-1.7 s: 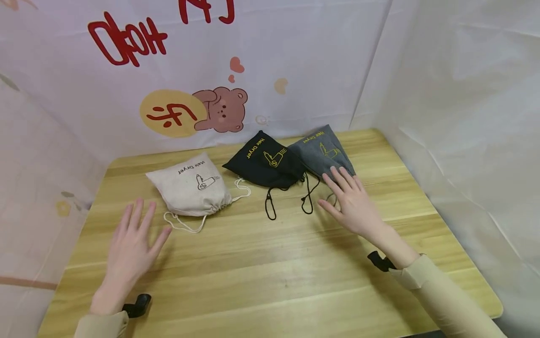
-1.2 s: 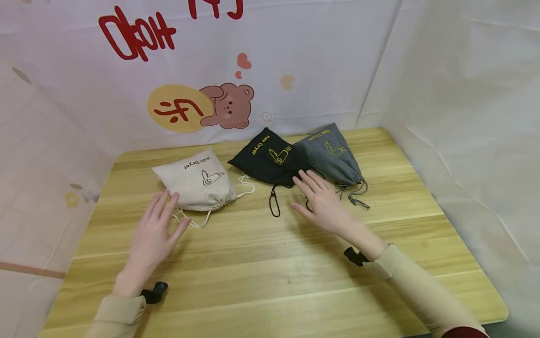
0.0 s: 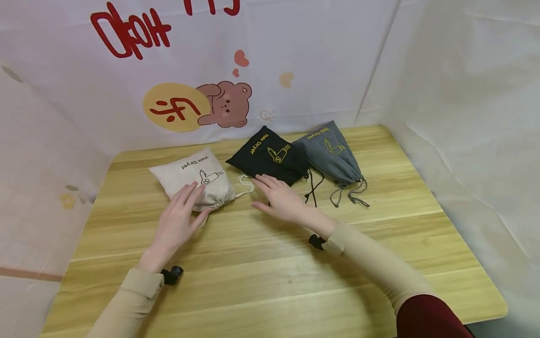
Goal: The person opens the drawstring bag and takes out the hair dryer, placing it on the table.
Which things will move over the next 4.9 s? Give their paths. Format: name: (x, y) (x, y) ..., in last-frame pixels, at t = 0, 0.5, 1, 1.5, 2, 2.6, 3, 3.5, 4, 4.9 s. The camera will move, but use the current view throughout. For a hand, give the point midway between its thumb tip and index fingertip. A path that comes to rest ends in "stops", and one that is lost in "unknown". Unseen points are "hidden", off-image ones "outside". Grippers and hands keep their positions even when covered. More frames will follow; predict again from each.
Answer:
beige drawstring bag: (192, 178) (192, 178) (192, 178) (192, 178) (192, 173) (192, 173) (195, 173) (200, 175) (203, 176) (205, 177)
left hand: (206, 199) (212, 196) (219, 196) (220, 196) (220, 195) (213, 190) (215, 189) stops
right hand: (253, 192) (239, 192) (233, 195) (232, 199) (233, 200) (231, 196) (231, 193) (238, 198) stops

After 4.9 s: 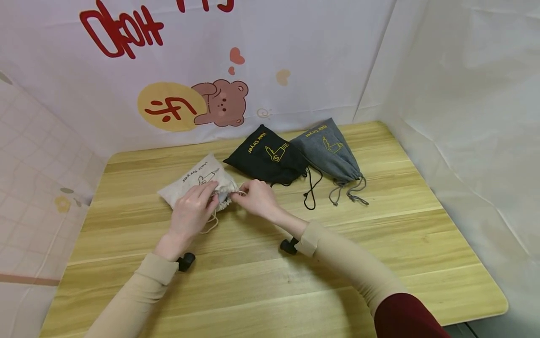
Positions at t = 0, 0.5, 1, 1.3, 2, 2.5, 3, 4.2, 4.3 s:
left hand: (215, 190) (209, 190) (208, 191) (206, 191) (204, 192) (201, 192) (199, 193) (192, 195) (192, 194)
right hand: (239, 199) (241, 200) (243, 200) (245, 201) (247, 202) stops

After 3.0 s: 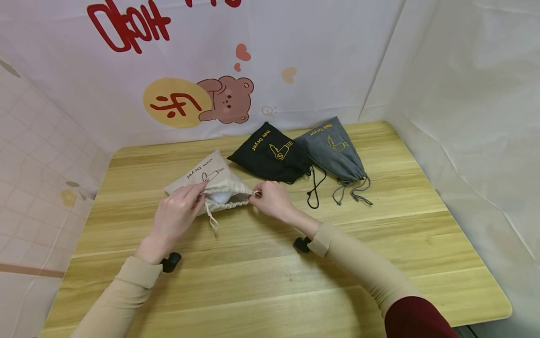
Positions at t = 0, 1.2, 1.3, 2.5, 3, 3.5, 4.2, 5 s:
left hand: (203, 190) (196, 192) (197, 191) (196, 188) (188, 186) (193, 188) (204, 189) (207, 191)

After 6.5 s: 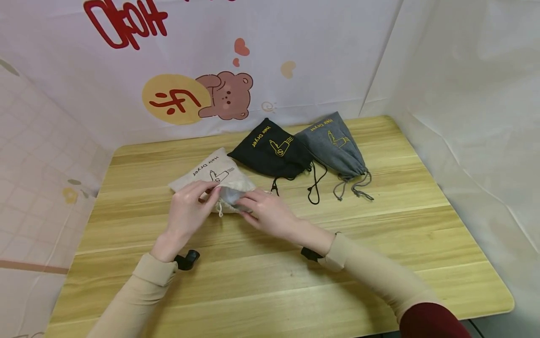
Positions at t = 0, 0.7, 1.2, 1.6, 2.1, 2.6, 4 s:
right hand: (237, 208) (231, 193) (227, 190) (226, 190) (226, 188) (226, 192) (229, 199)

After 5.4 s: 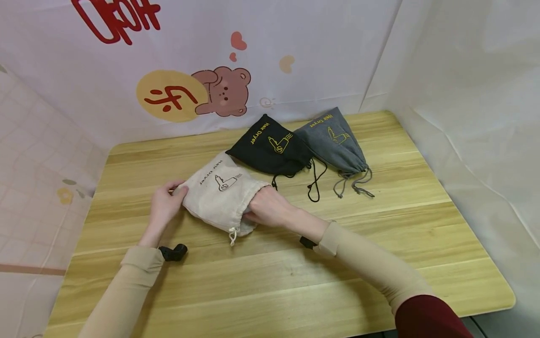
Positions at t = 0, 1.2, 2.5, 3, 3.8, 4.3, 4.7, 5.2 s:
left hand: (184, 184) (176, 179) (176, 179) (174, 174) (192, 185) (186, 180) (187, 180) (201, 195)
right hand: (243, 209) (248, 219) (250, 215) (253, 215) (251, 214) (251, 215) (251, 214) (247, 213)

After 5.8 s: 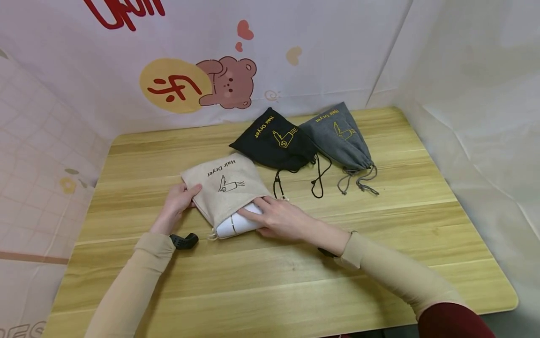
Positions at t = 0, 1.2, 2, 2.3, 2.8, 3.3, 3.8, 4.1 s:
beige drawstring bag: (224, 187) (222, 185) (216, 183) (214, 180) (204, 177) (193, 177) (184, 177) (180, 176)
white hair dryer with black cord: (240, 221) (239, 219) (241, 234) (243, 235) (251, 237) (259, 238) (270, 238) (276, 238)
left hand: (200, 188) (200, 190) (190, 183) (186, 182) (178, 181) (168, 182) (158, 182) (153, 182)
right hand: (247, 222) (246, 217) (248, 235) (251, 238) (261, 241) (272, 242) (286, 243) (293, 244)

